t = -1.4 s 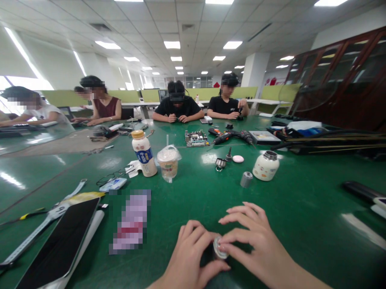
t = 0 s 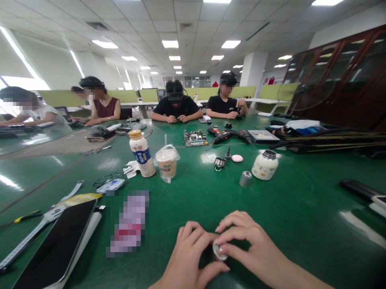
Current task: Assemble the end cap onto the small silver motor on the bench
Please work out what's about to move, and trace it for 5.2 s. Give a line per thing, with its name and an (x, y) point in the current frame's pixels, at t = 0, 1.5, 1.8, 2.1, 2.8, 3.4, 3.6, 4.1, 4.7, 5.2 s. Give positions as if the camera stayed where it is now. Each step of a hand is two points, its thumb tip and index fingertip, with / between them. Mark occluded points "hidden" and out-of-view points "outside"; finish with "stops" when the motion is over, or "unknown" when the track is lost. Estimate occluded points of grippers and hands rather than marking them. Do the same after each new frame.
left hand: (230, 272)/(222, 244) (221, 253)/(227, 253) (208, 227)/(211, 226) (202, 227)/(202, 222) (218, 248)/(222, 247) (230, 285)/(219, 228) (226, 271)/(220, 242) (226, 272)/(219, 247) stops
right hand: (216, 248)/(213, 248) (216, 283)/(215, 252) (215, 286)/(213, 249) (217, 286)/(212, 248) (215, 283)/(215, 250) (230, 262)/(218, 241) (221, 253)/(216, 250) (232, 206)/(228, 204) (221, 246)/(214, 243) (220, 252)/(224, 255)

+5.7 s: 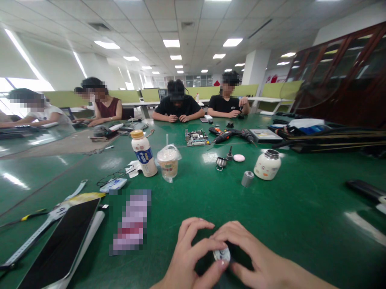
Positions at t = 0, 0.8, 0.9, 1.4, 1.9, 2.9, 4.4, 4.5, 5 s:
left hand: (219, 260)/(224, 247) (223, 254)/(225, 248) (220, 253)/(225, 249) (196, 214)/(199, 213) (213, 233)/(216, 229) (220, 254)/(226, 253) (220, 249)/(225, 253) (220, 249)/(224, 251) (216, 255)/(221, 250)
right hand: (230, 265)/(215, 248) (219, 278)/(215, 256) (220, 278)/(213, 255) (221, 285)/(210, 251) (220, 283)/(211, 253) (219, 279)/(213, 257) (217, 269)/(214, 252) (218, 268)/(213, 250) (215, 266)/(212, 248)

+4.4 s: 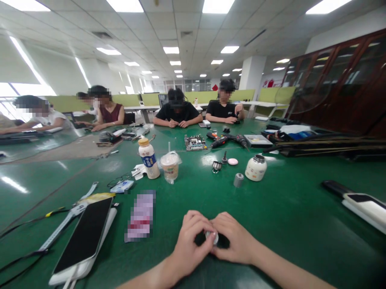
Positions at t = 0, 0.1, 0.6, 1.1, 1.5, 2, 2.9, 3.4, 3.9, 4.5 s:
small silver cylindrical motor: (212, 238) (212, 236) (210, 239) (210, 246) (209, 245) (207, 248) stops
left hand: (212, 233)/(216, 236) (212, 233)/(215, 234) (209, 237)/(213, 234) (208, 244)/(211, 241) (207, 244)/(210, 245) (183, 222)/(185, 221) (201, 241)/(201, 255) (206, 252)/(211, 267) (207, 251)/(210, 263) (209, 243)/(210, 243)
right hand: (210, 249)/(208, 237) (210, 248)/(207, 236) (209, 248)/(206, 235) (209, 251)/(204, 234) (208, 253)/(205, 239) (204, 255)/(206, 245) stops

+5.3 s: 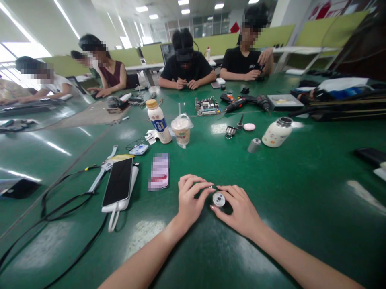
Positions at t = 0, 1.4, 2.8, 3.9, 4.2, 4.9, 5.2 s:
left hand: (210, 186)/(212, 184) (227, 206)/(218, 201) (221, 210)/(220, 199) (155, 170)/(157, 153) (157, 170)/(162, 153) (156, 159)/(154, 142) (163, 184)/(165, 151)
right hand: (215, 206)/(215, 196) (218, 198)/(216, 199) (219, 198)/(216, 199) (221, 199)/(215, 199) stops

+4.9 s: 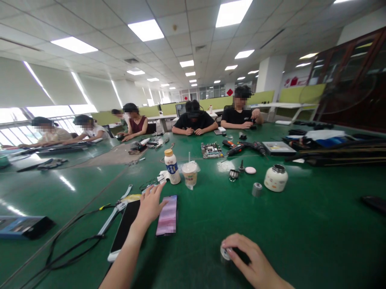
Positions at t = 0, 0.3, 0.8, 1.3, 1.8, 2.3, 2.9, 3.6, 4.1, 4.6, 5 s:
left hand: (166, 201)/(167, 184) (171, 230)/(175, 193) (236, 260)/(242, 242) (228, 245)/(229, 248) (208, 224)/(210, 220) (229, 252)/(230, 249) (228, 251)/(230, 246) (232, 259)/(224, 247) (234, 261)/(223, 252) (238, 267)/(225, 251) (238, 264)/(226, 251)
right hand: (229, 251)/(223, 250) (229, 251)/(223, 250) (228, 264)/(219, 244) (225, 261)/(218, 246) (224, 265)/(220, 248) (227, 261)/(220, 248) (225, 261)/(220, 246) (233, 250)/(226, 238) (237, 225)/(234, 223) (234, 231)/(231, 230) (227, 247)/(224, 245)

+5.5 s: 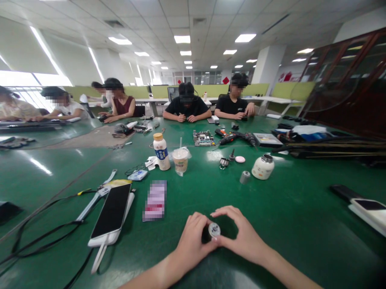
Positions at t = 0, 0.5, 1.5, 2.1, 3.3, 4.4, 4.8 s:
left hand: (220, 242)/(214, 230) (216, 232)/(218, 233) (211, 224)/(212, 223) (214, 233)/(216, 229) (219, 241)/(222, 229) (219, 240)/(223, 230) (218, 239)/(217, 221)
right hand: (216, 236)/(215, 217) (222, 244)/(211, 225) (221, 247)/(212, 228) (220, 244)/(212, 224) (226, 207)/(229, 203) (217, 230)/(218, 232) (224, 215)/(222, 216)

